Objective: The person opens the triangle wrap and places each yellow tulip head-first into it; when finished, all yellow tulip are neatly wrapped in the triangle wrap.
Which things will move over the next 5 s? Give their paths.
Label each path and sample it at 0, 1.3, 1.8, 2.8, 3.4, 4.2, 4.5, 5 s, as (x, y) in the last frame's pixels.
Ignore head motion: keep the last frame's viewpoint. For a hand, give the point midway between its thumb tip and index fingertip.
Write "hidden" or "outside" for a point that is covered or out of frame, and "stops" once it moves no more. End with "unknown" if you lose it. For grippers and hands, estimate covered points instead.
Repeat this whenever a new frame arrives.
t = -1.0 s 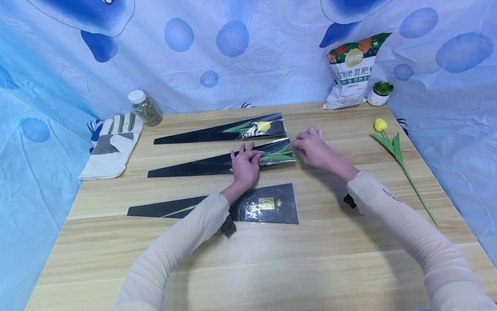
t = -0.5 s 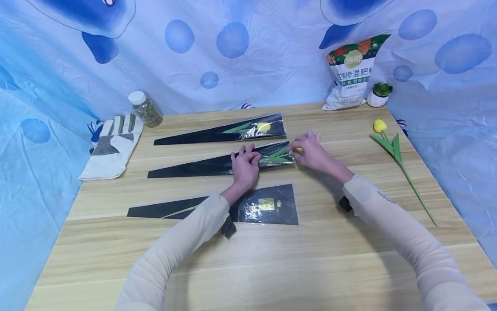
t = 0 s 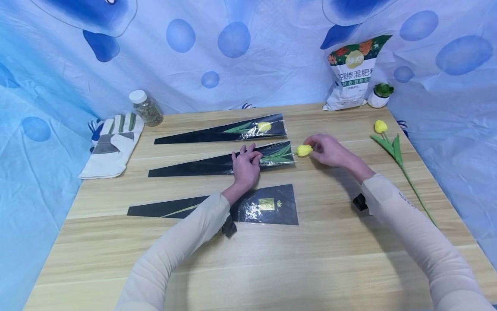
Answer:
yellow tulip: (257, 160) (235, 161) (230, 159) (229, 155) stops
black triangular flower wrap: (230, 164) (231, 162) (230, 160) (231, 155) stops
left hand: (257, 156) (259, 153) (260, 151) (258, 148) (258, 170) (271, 201) stops
right hand: (305, 150) (290, 150) (289, 150) (302, 153) (312, 156) (321, 160) (322, 162) (324, 163)

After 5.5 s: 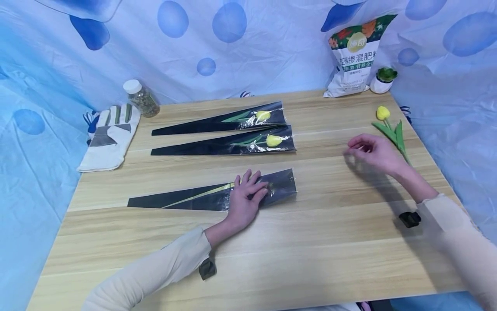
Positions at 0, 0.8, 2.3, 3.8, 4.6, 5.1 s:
yellow tulip: (405, 155) (406, 158) (409, 158) (389, 141) (379, 140) (370, 139)
right hand: (349, 149) (412, 153) (413, 157) (388, 143) (375, 145) (361, 144)

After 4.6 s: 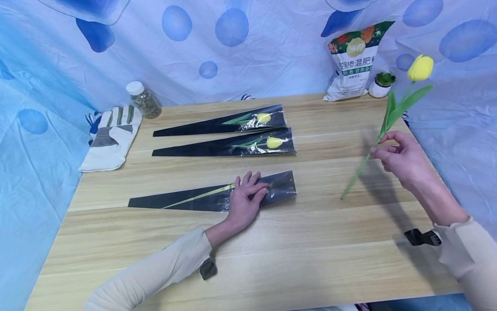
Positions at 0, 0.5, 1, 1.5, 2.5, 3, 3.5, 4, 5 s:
yellow tulip: (378, 142) (369, 140) (352, 144) (332, 154) (312, 167) (304, 171) (304, 173) (302, 177) (298, 174)
black triangular flower wrap: (221, 198) (221, 198) (221, 198) (221, 199) (225, 195) (227, 193) stops
right hand: (374, 147) (361, 145) (345, 149) (324, 157) (306, 168) (301, 171) (297, 176) (296, 182) (337, 156)

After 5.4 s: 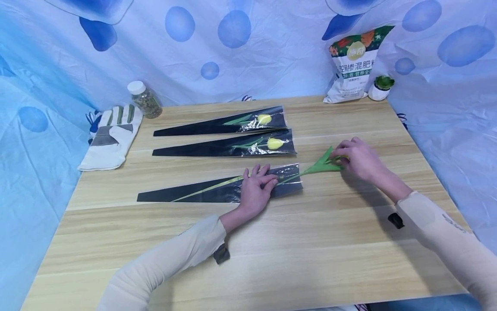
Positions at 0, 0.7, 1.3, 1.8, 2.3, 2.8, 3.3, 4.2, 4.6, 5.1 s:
yellow tulip: (297, 175) (298, 175) (297, 177) (289, 180) (281, 182) (271, 182) (267, 182) (267, 182) (264, 181) (253, 183)
right hand: (334, 159) (334, 159) (336, 161) (327, 167) (318, 173) (307, 175) (303, 179) (320, 177) (316, 176) (308, 179)

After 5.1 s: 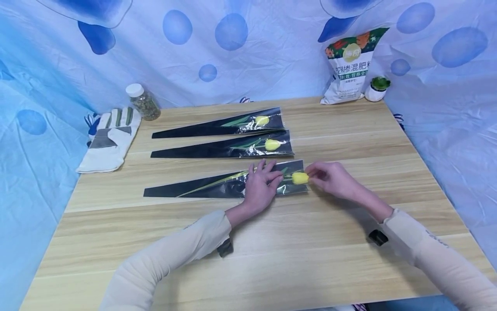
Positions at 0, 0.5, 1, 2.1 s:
yellow tulip: (251, 183) (242, 183) (235, 181) (229, 178)
left hand: (280, 177) (281, 177) (282, 175) (229, 161)
right hand: (305, 179) (302, 176) (299, 175) (344, 163)

